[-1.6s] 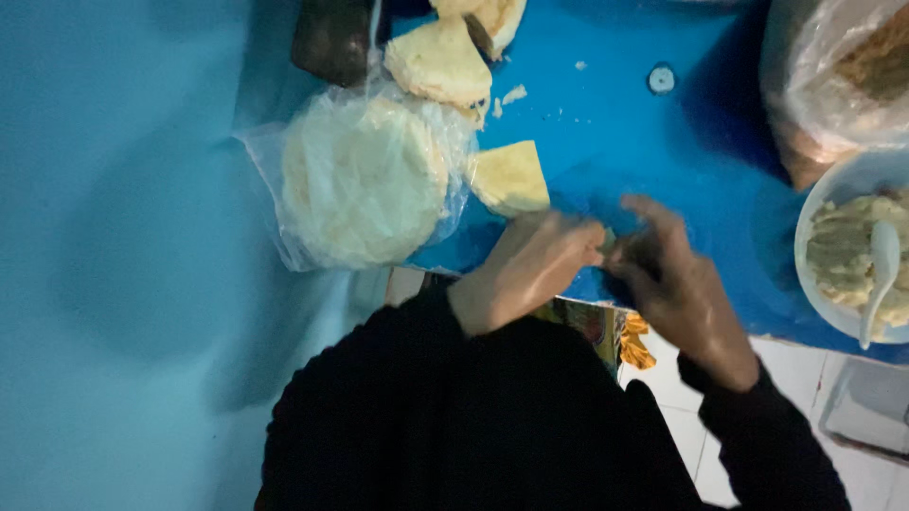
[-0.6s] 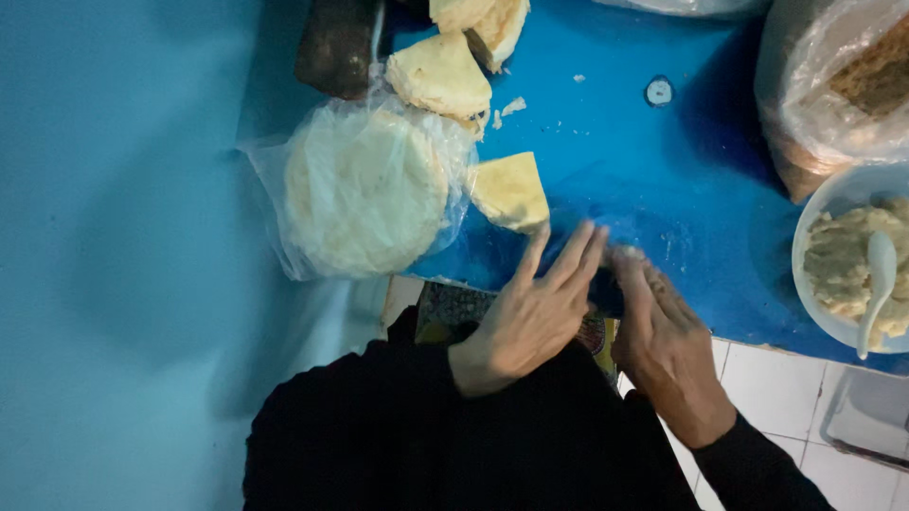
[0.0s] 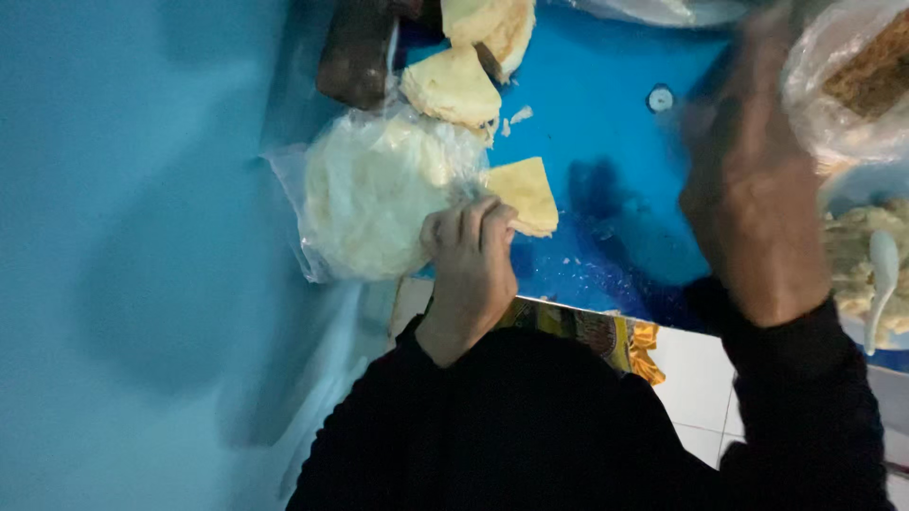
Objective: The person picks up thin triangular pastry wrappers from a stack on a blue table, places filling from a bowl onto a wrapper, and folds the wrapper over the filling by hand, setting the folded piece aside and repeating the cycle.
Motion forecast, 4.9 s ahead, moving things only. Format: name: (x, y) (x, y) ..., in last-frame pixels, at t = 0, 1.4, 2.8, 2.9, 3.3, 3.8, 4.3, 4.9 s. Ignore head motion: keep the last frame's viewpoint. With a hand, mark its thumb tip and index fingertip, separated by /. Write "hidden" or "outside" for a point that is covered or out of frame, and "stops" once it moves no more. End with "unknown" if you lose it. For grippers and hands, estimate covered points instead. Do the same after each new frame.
thin triangular pastry wrapper: hidden (614, 280) (607, 279) (605, 277) (612, 278) (610, 276) (589, 276) (609, 282)
left hand: (510, 231)/(510, 210) (584, 321)/(587, 291) (581, 316)/(587, 291) (581, 316)/(587, 291) (577, 316)/(585, 291) (570, 293)/(571, 271) (578, 297)/(565, 281) (586, 305)/(579, 285)
right hand: (702, 142)/(753, 52) (654, 287)/(609, 250) (621, 295)/(604, 248) (625, 285)/(609, 237) (886, 111)/(894, 85) (858, 48)/outside (597, 284)/(614, 253) (650, 290)/(666, 257)

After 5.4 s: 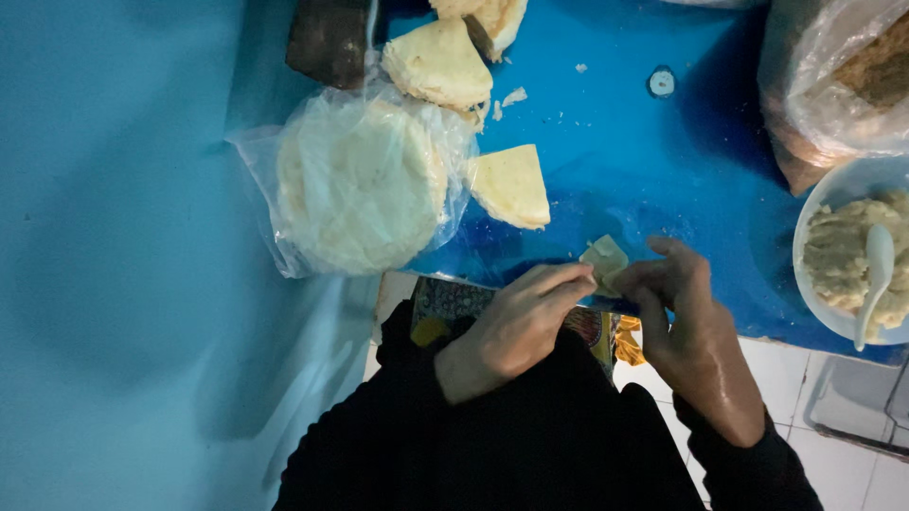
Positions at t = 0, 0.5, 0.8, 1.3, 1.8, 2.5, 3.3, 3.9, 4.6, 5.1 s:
thin triangular pastry wrapper: hidden hidden hidden hidden hidden hidden (506, 175) (633, 196) (602, 260) (602, 260)
left hand: (564, 305)/(591, 281) (572, 280)/(595, 263) (573, 285)/(592, 263) (582, 269)/(589, 260) (573, 278)/(583, 262) (584, 280)/(578, 238) (489, 231)/(487, 181) (527, 239)/(528, 199) (566, 312)/(582, 285) (564, 310)/(580, 283)
right hand: (636, 290)/(659, 240) (614, 298)/(612, 241) (618, 273)/(614, 211) (621, 273)/(628, 215) (617, 281)/(627, 237) (620, 281)/(621, 222) (520, 208)/(528, 117) (673, 222)/(706, 180) (784, 331)/(814, 307) (684, 278)/(656, 257)

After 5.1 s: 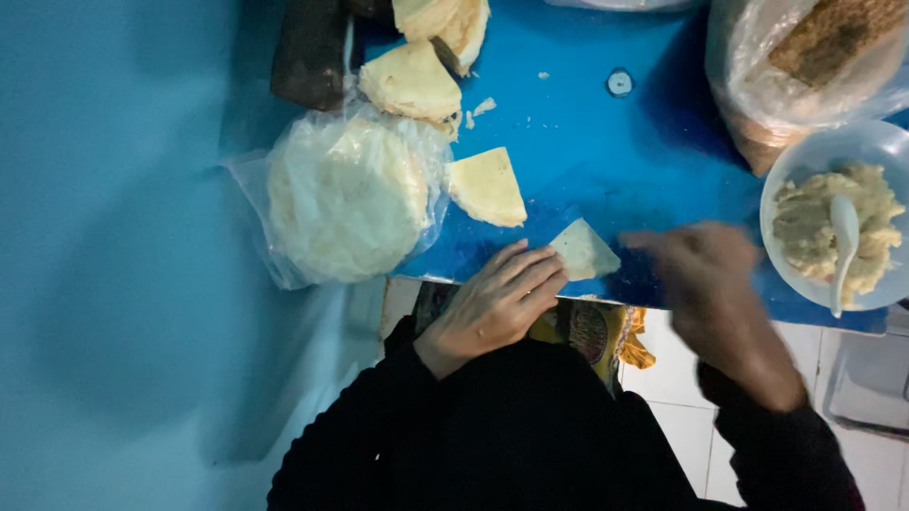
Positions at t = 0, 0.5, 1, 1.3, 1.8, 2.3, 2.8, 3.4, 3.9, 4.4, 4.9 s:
left hand: (552, 304)/(563, 276) (552, 297)/(566, 274) (553, 298)/(567, 272) (554, 303)/(563, 274) (550, 268)/(539, 245) (551, 266)/(539, 259) (561, 278)/(565, 261) (554, 288)/(573, 266) (563, 268)/(574, 251) (563, 251)/(573, 245) (561, 255)/(568, 234)
right hand: (660, 262)/(631, 244) (624, 254)/(597, 217) (775, 188)/(740, 172) (806, 44)/(827, 29) (769, 61)/(825, 27) (592, 276)/(586, 252) (619, 251)/(631, 233) (596, 262)/(605, 242) (593, 251)/(600, 210) (595, 253)/(606, 196) (607, 252)/(606, 221)

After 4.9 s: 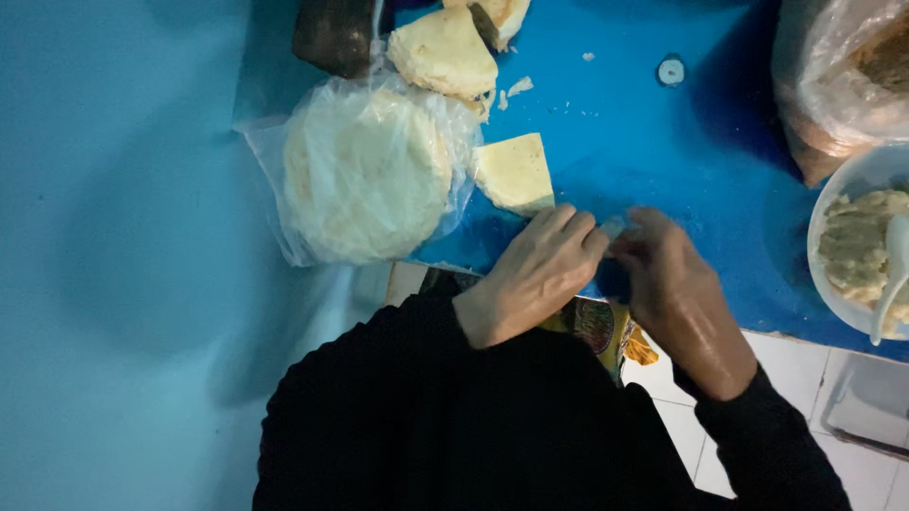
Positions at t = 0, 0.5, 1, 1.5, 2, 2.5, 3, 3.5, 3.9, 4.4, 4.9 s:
thin triangular pastry wrapper: hidden hidden hidden (524, 163) (520, 164) (596, 193) (607, 221) (621, 226) (630, 225) (614, 234) (614, 255)
thin triangular pastry wrapper: hidden hidden hidden hidden hidden hidden hidden hidden (604, 240) (516, 186) (516, 186)
left hand: (586, 251)/(596, 229) (625, 246)/(615, 180) (490, 207)/(488, 160) (509, 216)/(526, 181) (516, 220)/(522, 187) (605, 226)/(601, 206) (603, 232)/(613, 228) (604, 237)/(609, 232) (598, 227)/(580, 214) (579, 260)/(586, 224) (589, 313)/(592, 281)
right hand: (636, 252)/(640, 221) (626, 261)/(638, 189) (679, 124)/(685, 56) (547, 167)/(564, 116) (553, 172)/(564, 123) (622, 236)/(664, 198) (631, 239)/(680, 203) (633, 240)/(683, 197) (653, 233)/(694, 196) (609, 275)/(649, 222) (819, 330)/(862, 306)

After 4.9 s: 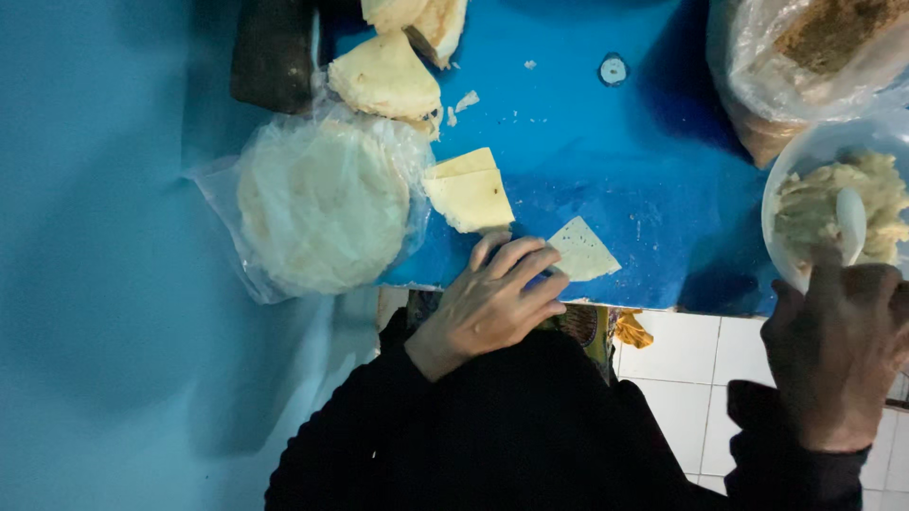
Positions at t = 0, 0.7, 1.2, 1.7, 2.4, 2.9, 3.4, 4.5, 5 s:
left hand: (564, 312)/(563, 281) (563, 310)/(567, 280) (564, 310)/(567, 279) (564, 310)/(568, 277) (562, 310)/(568, 277) (563, 308)/(567, 277) (554, 298)/(563, 271) (555, 267)/(544, 262) (543, 292)/(569, 264)
right hand: (788, 302)/(824, 275) (627, 267)/(588, 236) (631, 249)/(588, 219) (627, 240)/(615, 216) (620, 243)/(602, 200) (704, 254)/(685, 229) (818, 8)/outside (614, 264)/(630, 245) (619, 270)/(626, 237)

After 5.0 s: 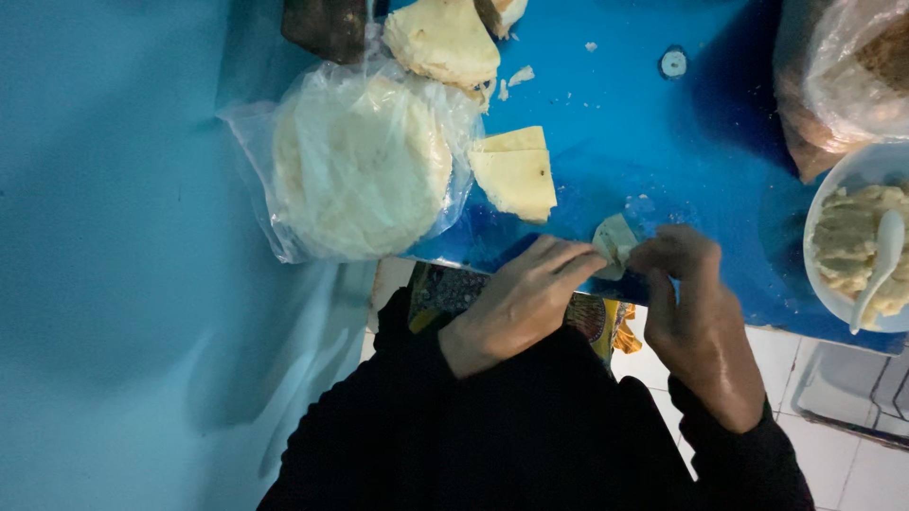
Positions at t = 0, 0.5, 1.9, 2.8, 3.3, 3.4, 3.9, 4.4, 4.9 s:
thin triangular pastry wrapper: (517, 180) (517, 180) (517, 180) (556, 182) (625, 236) (623, 239) stops
left hand: (567, 284)/(599, 257) (590, 250)/(607, 233) (588, 280)/(583, 239) (542, 181)/(538, 170) (587, 290)/(598, 254) (587, 292)/(598, 259) stops
right hand: (651, 269)/(666, 235) (620, 255)/(636, 214) (624, 280)/(635, 225) (555, 209)/(635, 106) (692, 241)/(671, 195) (681, 250)/(634, 207) (664, 249)/(631, 201) (663, 236)/(638, 187) (732, 234)/(700, 199)

